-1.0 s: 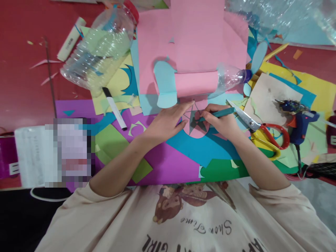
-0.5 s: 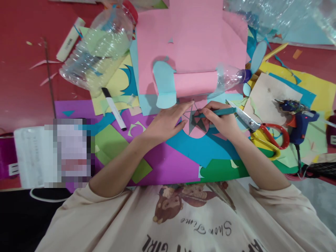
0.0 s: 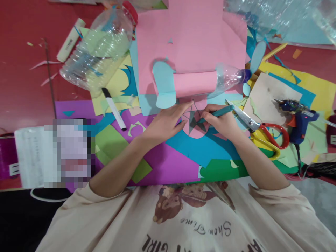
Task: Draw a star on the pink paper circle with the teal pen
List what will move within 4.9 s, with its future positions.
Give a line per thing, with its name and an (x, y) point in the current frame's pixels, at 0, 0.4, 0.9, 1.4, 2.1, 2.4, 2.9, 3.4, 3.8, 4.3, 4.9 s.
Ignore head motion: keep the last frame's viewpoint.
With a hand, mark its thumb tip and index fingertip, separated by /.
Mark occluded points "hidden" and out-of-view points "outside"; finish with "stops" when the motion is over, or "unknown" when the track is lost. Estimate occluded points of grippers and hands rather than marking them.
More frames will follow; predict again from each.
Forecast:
right hand: (204, 114)/(209, 122) (205, 107)/(203, 111) (202, 114)/(204, 116) (202, 115)/(204, 117) (201, 116)/(203, 119) (202, 114)/(204, 117) (202, 114)/(205, 118) (204, 114)/(206, 118) (204, 115)/(205, 118) (206, 113)/(209, 117) (202, 119)/(204, 122)

